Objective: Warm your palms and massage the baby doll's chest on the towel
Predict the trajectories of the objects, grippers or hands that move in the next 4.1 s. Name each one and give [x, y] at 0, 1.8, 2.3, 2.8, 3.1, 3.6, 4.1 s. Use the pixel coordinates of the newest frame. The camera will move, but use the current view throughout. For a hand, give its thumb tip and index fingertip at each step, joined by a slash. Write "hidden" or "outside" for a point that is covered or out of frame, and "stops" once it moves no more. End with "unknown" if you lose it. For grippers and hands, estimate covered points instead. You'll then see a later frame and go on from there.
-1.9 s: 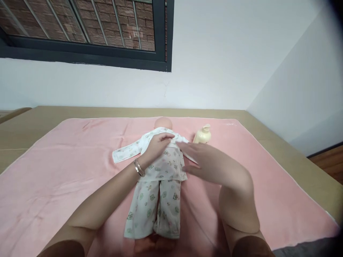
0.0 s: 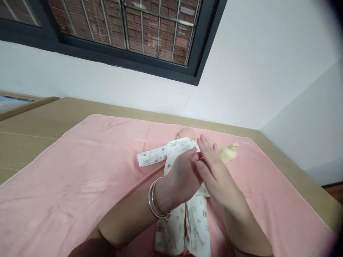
left hand: [201, 148]/[215, 146] [200, 159]/[210, 150] [215, 163]/[221, 153] [180, 138]/[199, 144] [171, 127]/[176, 125] [182, 145]/[187, 144] [184, 146]/[187, 144]

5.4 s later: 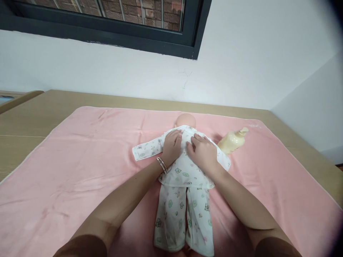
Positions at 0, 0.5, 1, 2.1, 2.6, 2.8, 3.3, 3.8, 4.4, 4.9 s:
left hand: [180, 135]/[185, 133] [180, 136]/[185, 134] [182, 138]/[185, 133] [183, 141]/[186, 139] [184, 140]/[186, 135] [183, 141]/[184, 138] [185, 142]/[185, 139] stops
right hand: [189, 143]/[190, 145] [185, 148]/[186, 140] [189, 141]/[188, 133] [192, 141]/[192, 132] [192, 142]/[191, 133] [193, 143]/[191, 137] stops

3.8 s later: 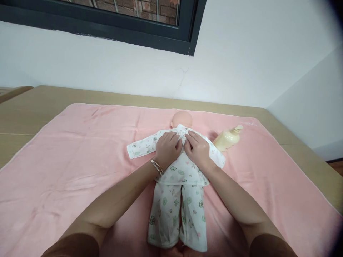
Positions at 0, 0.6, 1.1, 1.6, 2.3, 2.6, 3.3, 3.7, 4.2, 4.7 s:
left hand: [180, 140]/[180, 138] [180, 139]/[180, 136] [180, 140]/[182, 138] [178, 138]/[180, 132] [178, 139]/[179, 139] [176, 138]/[178, 134] [176, 138]/[178, 134] [177, 139]/[181, 135] [178, 139]/[181, 133] [177, 137]/[177, 130]

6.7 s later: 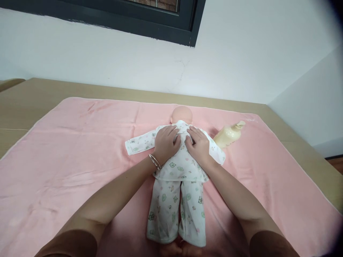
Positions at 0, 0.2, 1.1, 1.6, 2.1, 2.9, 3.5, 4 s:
right hand: [188, 136]/[185, 131] [188, 136]/[187, 127] [188, 137]/[183, 128] [187, 137]/[186, 127] [189, 138]/[192, 123] [180, 141]/[180, 126] [178, 144]/[177, 130] [179, 143]/[177, 131]

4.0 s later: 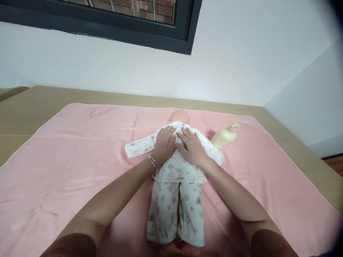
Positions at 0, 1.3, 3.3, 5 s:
left hand: [174, 135]/[178, 130] [202, 115]/[217, 124] [205, 141]/[215, 131] unknown
right hand: [177, 145]/[175, 134] [245, 130]/[235, 114] [189, 148]/[190, 117] [189, 167]/[194, 135]

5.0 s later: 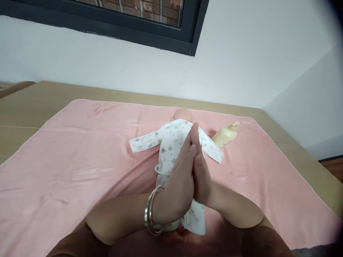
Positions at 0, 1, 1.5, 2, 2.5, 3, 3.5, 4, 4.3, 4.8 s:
right hand: [196, 155]/[200, 127] [179, 134]/[179, 125] [182, 135]/[181, 126] [180, 141]/[178, 132] [180, 142]/[179, 130] [180, 141]/[180, 128] [181, 136]/[181, 125] [184, 133]/[185, 123] [179, 143]/[173, 134] [185, 133]/[186, 124]

